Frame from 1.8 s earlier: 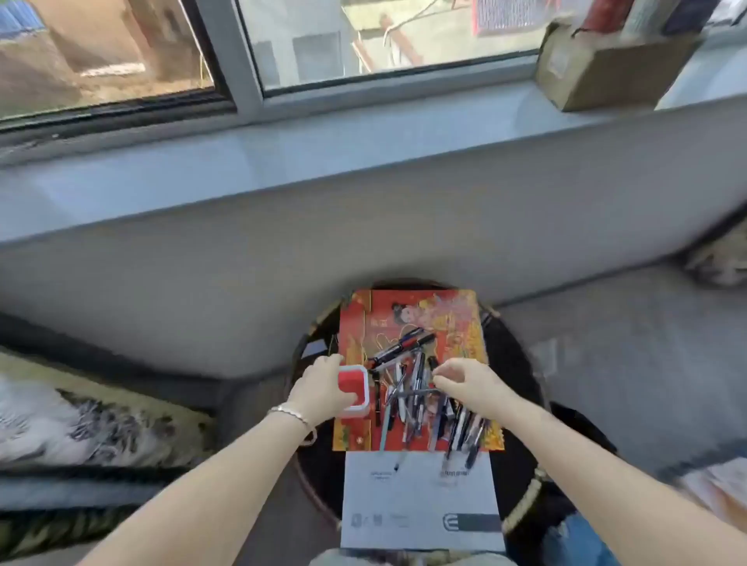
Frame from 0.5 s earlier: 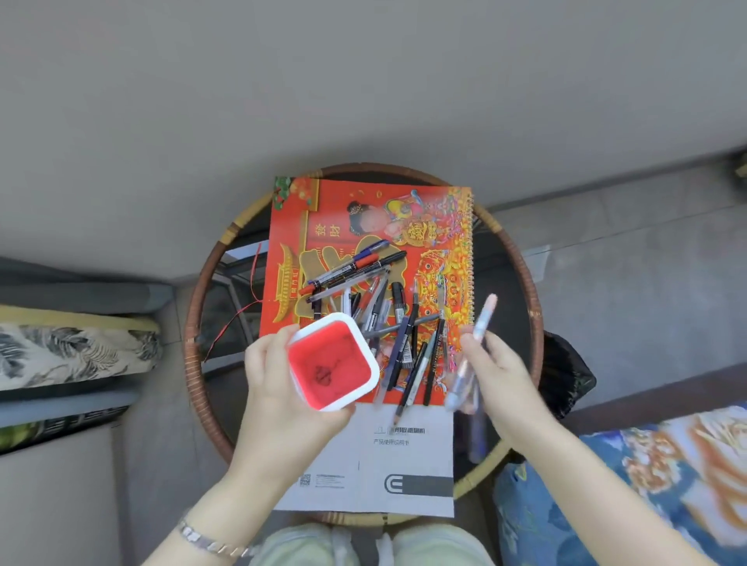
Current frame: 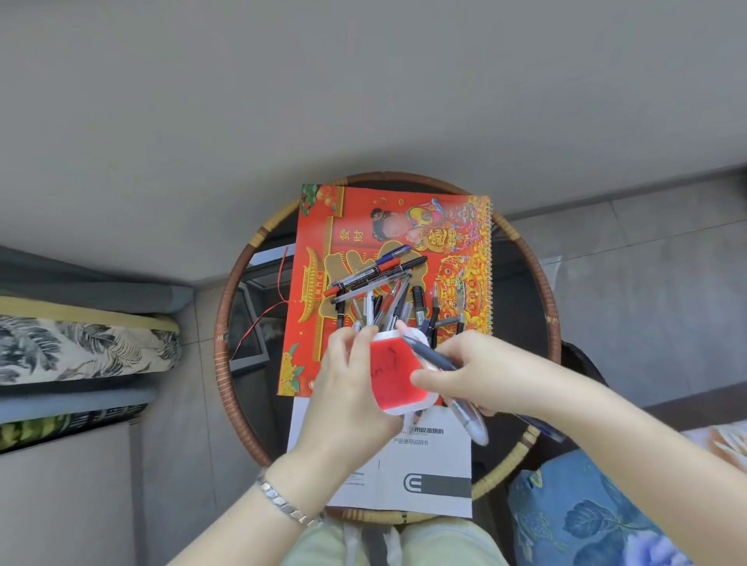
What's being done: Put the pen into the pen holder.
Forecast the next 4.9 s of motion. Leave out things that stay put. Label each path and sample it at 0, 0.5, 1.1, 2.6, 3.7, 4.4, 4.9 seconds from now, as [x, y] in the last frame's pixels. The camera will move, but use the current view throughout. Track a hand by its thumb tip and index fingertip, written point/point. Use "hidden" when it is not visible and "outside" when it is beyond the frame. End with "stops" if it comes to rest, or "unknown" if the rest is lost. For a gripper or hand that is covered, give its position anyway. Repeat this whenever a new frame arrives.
red and white pen holder: [400, 371] [394, 376] [388, 390] [407, 373] [384, 378] [363, 379] [389, 369]
pale pen and dark pen pair: [461, 391] [451, 405] [416, 394] hidden [397, 391] [374, 386] hidden
clear pen and black pen pair: hidden hidden hidden [451, 356] [383, 354] [361, 355] [376, 349]
white pen with green grip: hidden hidden hidden hidden hidden [462, 346] [431, 373]
left hand: [406, 406]/[375, 320] [406, 414]/[372, 328] [399, 427]/[371, 345] [427, 405]/[392, 327] [396, 413]/[363, 335] [378, 410]/[342, 336] [398, 404]/[368, 324]
right hand: [404, 372]/[442, 386] [432, 390]/[424, 411] [387, 386]/[384, 372] [410, 376]/[403, 383] [423, 352]/[407, 341] [448, 356]/[446, 368] [439, 356]/[463, 388]

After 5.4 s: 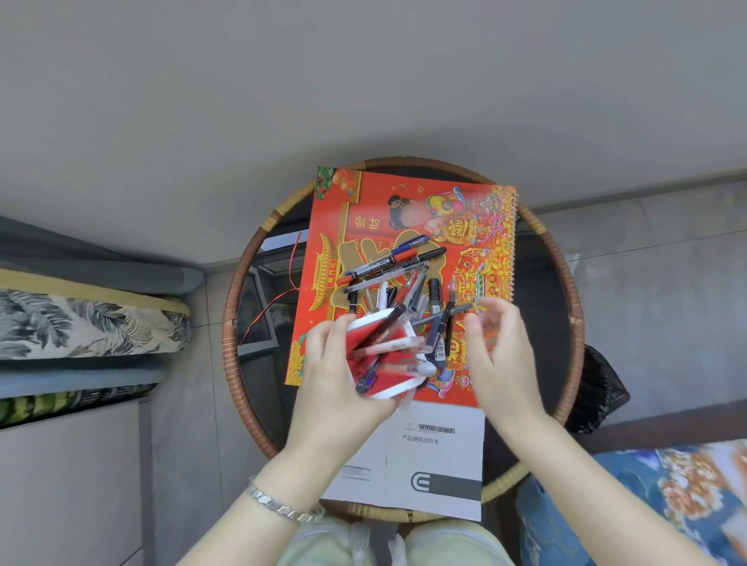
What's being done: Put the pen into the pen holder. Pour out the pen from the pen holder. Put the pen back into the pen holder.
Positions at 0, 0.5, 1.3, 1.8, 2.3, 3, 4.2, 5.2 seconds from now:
red and white pen holder: [383, 356] [354, 367] [413, 360] [390, 361] [404, 364] [461, 327] [478, 319] [468, 348]
white pen with green grip: [390, 347] [350, 342] hidden hidden hidden hidden hidden hidden
bunch of dark pens: [439, 333] [438, 327] [451, 327] [474, 370] [433, 349] [486, 293] [499, 279] hidden
red pen and clear pen pair: [379, 270] [379, 270] [379, 270] [379, 270] [379, 270] [379, 270] [364, 227] [457, 335]
left hand: [408, 393]/[366, 310] [372, 401]/[331, 322] [417, 393]/[395, 309] [399, 397]/[366, 316] [427, 402]/[395, 313] [459, 369]/[450, 267] [373, 258]/[387, 248] [460, 341]/[477, 288]
right hand: [466, 312]/[467, 298] [429, 341]/[443, 350] [425, 349]/[424, 340] [469, 366]/[451, 351] [425, 341]/[423, 312] [445, 382]/[469, 291] [454, 361]/[486, 305] [434, 388]/[460, 316]

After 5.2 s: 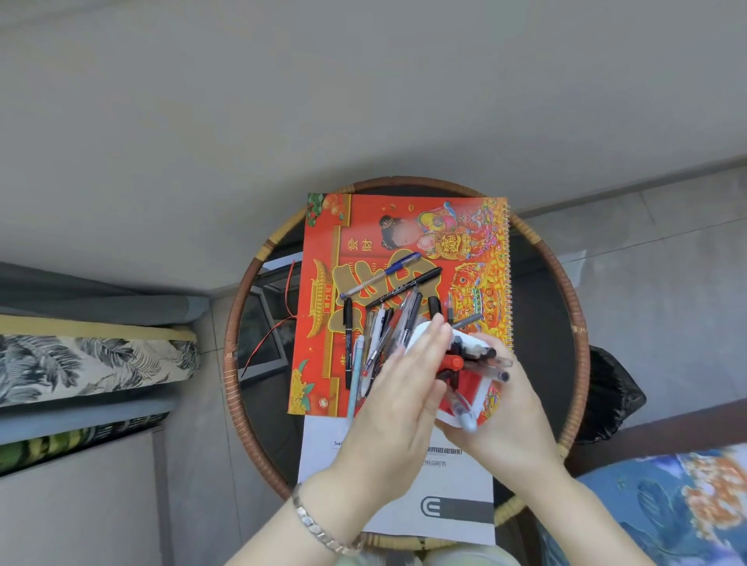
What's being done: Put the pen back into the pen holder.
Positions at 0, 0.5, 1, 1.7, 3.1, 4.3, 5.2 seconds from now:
red and white pen holder: [461, 376] [479, 370] [461, 364] [467, 364] [471, 356] [456, 376] [466, 406]
red pen and clear pen pair: [449, 363] [485, 363] [459, 340] [464, 343] [464, 328] [447, 344] hidden
black pen and light blue pen pair: [351, 356] [352, 333] [338, 311] [407, 343] [441, 359] hidden hidden
white pen and clear pen pair: [375, 341] [375, 341] [375, 341] hidden hidden [337, 328] hidden
left hand: [447, 377]/[461, 321] [361, 353]/[342, 323] [353, 320]/[337, 307] [421, 335]/[380, 260] [418, 328]/[426, 285] [364, 338]/[358, 306] [442, 381]/[474, 340]
right hand: [430, 418]/[451, 343] [463, 410]/[489, 345] [445, 406]/[472, 347] [442, 411]/[473, 341] [457, 393]/[481, 328] [447, 412]/[462, 351] [427, 431]/[448, 356]

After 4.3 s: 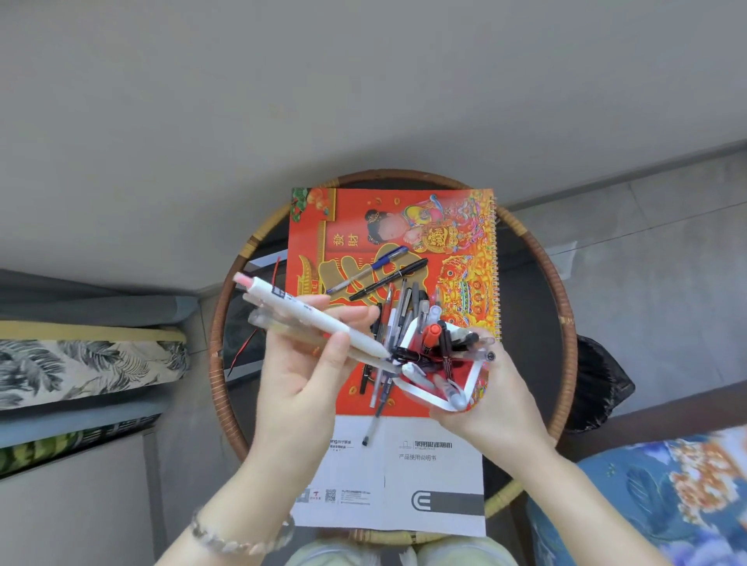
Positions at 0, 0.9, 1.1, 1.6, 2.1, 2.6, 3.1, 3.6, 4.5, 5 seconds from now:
red and white pen holder: [441, 369] [449, 399] [445, 382] [471, 340] [475, 330] [427, 366] [421, 388] [435, 400] [471, 377] [461, 378]
white pen and clear pen pair: [315, 323] hidden hidden [454, 343] [457, 333] hidden hidden hidden hidden hidden
blue pen and black pen pair: [377, 275] [377, 275] [377, 275] [391, 265] [357, 254] [290, 273] [356, 364] [401, 361] [456, 358] [440, 359]
orange-capped pen and black pen pair: [372, 348] [372, 348] [372, 348] [372, 348] [372, 348] hidden hidden hidden [378, 325] [370, 328]
left hand: [342, 332]/[334, 299] [424, 374]/[456, 331] [435, 334]/[426, 293] [383, 275]/[366, 249] [358, 278]/[358, 273] [337, 280]/[340, 271] [382, 361]/[355, 314] [405, 383]/[434, 338] [387, 331]/[373, 318] [366, 344]/[361, 339]
right hand: [432, 406]/[447, 344] [412, 425]/[431, 349] [416, 414]/[430, 346] [450, 370]/[480, 314] [445, 356]/[477, 304] [408, 400]/[432, 338] [407, 426]/[421, 360] [397, 420]/[413, 353] [445, 404]/[483, 354] [441, 407]/[475, 352]

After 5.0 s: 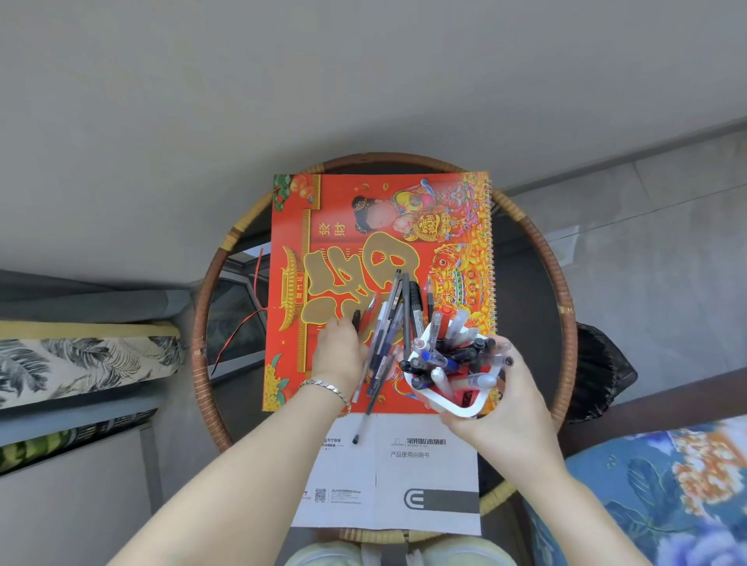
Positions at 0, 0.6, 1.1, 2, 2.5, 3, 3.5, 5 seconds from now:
red and white pen holder: [451, 376] [413, 389] [410, 403] [421, 410] [446, 421] [379, 411] [295, 367] [350, 411]
blue pen and black pen pair: [427, 357] [388, 376] hidden hidden hidden [338, 421] [265, 378] [322, 410]
orange-capped pen and black pen pair: [361, 321] [314, 348] [337, 400] [351, 395] [363, 396] [372, 397] [300, 360] [366, 372]
black marker and thin pen pair: [419, 308] [419, 308] [419, 308] [419, 308] [419, 308] [419, 308] [419, 308] [404, 388]
left hand: [355, 338]/[349, 333] [337, 354]/[322, 341] [356, 391]/[329, 398] [376, 392]/[347, 345] [433, 440]/[429, 364] [383, 473]/[346, 297] [338, 401]/[275, 303] [410, 451]/[309, 306]
right hand: [430, 407]/[466, 347] [402, 429]/[422, 363] [390, 441]/[403, 366] [399, 453]/[415, 374] [398, 455]/[427, 363] [367, 451]/[378, 354] [424, 314]/[446, 292] [359, 378]/[354, 341]

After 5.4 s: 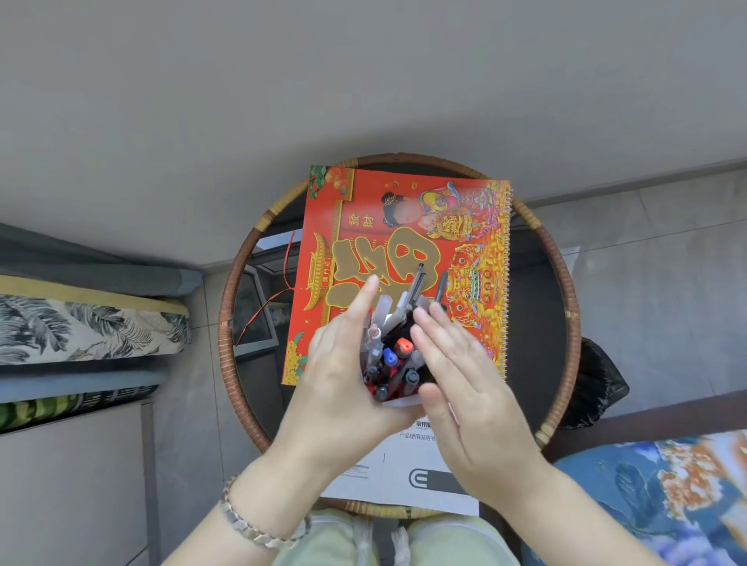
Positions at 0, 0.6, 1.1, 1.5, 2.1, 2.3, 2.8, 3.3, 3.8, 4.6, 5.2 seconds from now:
red and white pen holder: [397, 368] [335, 344] [323, 365] [312, 370] [363, 336] [361, 330] [346, 352] [377, 371] [363, 349] [316, 346] [370, 363]
blue pen and black pen pair: [390, 358] [315, 336] [301, 360] [293, 365] [347, 330] [340, 317] [322, 332] [364, 364] [347, 338] [296, 332] [356, 329]
orange-capped pen and black pen pair: [404, 348] [328, 327] [314, 350] [305, 355] [359, 318] [352, 309] [332, 323] [377, 356] [363, 331] [311, 325] [369, 322]
black marker and thin pen pair: [414, 364] [360, 338] [349, 358] [341, 363] [396, 321] hidden hidden hidden hidden hidden hidden
gray pen: [441, 288] [432, 312] [416, 345] [437, 340] [410, 348] [414, 334] [439, 353] [391, 372] [369, 349] [317, 336] hidden
clear pen with black tip: [382, 382] [382, 382] [382, 382] [411, 349] [397, 351] [381, 315] hidden hidden hidden hidden hidden
black-capped pen and lavender pen pair: [395, 315] [395, 315] [395, 315] [395, 315] [395, 315] [395, 315] [395, 315] hidden hidden [424, 329] [452, 346]
left hand: [419, 407]/[383, 292] [372, 371]/[321, 278] [360, 395]/[302, 297] [351, 405]/[293, 302] [407, 368]/[342, 263] [406, 354]/[334, 256] [387, 365]/[314, 270] [395, 410]/[374, 304] [391, 390]/[347, 278] [345, 372]/[279, 277] [412, 378]/[332, 272]
right hand: [418, 365]/[412, 313] [428, 305]/[446, 300] [402, 360]/[411, 368] [419, 329]/[419, 335] [376, 353]/[384, 364] [400, 349]/[394, 357] [450, 363]/[454, 369] [413, 323]/[403, 314] [382, 326]/[377, 277] [418, 310]/[427, 318] [389, 346]/[389, 346]

